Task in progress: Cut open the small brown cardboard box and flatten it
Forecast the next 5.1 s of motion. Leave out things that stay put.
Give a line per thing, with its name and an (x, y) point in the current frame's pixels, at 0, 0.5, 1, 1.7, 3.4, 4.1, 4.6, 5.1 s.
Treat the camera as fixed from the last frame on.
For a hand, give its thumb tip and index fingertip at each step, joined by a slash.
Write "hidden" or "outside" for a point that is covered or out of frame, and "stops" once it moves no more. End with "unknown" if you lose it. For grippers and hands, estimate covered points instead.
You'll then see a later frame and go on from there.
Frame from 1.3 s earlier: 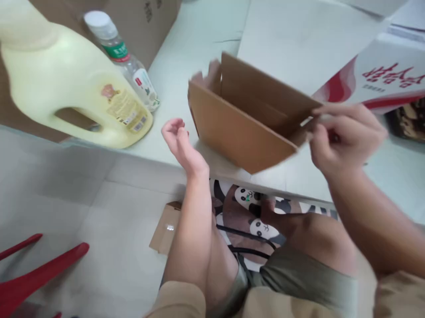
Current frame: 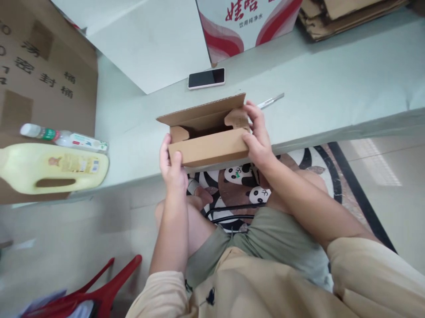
small brown cardboard box: (207, 134) (227, 139) (219, 128) (206, 128) (205, 125) (203, 121) (205, 121) (207, 123)
white utility knife: (270, 102) (270, 102) (270, 102) (270, 102) (256, 119) (257, 133) (258, 145) (279, 139)
left hand: (178, 153)/(168, 137) (221, 158)/(211, 122) (208, 151)/(197, 114) (191, 142)/(187, 120) (220, 139)/(205, 119) (225, 143)/(206, 121) (225, 138)/(208, 121) (219, 135)/(205, 120)
right hand: (243, 132)/(241, 107) (252, 131)/(251, 104) (254, 124)/(242, 115) (226, 163)/(215, 144) (250, 114)/(239, 123) unknown

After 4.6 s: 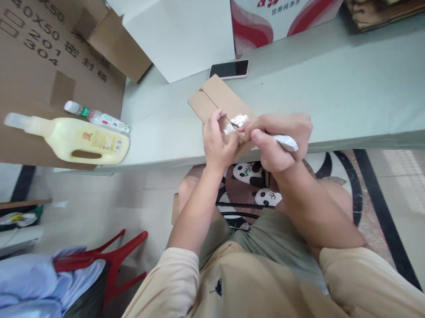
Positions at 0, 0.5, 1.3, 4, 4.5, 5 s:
small brown cardboard box: (220, 110) (223, 113) hidden (199, 155) (223, 109) (217, 88)
white utility knife: (271, 139) (298, 133) (284, 100) (282, 97) (282, 97) hidden
right hand: (251, 132)/(247, 145) (278, 122)/(264, 139) (262, 126)/(263, 118) (245, 127)/(246, 120) (280, 95)/(275, 108) (247, 121)/(257, 133)

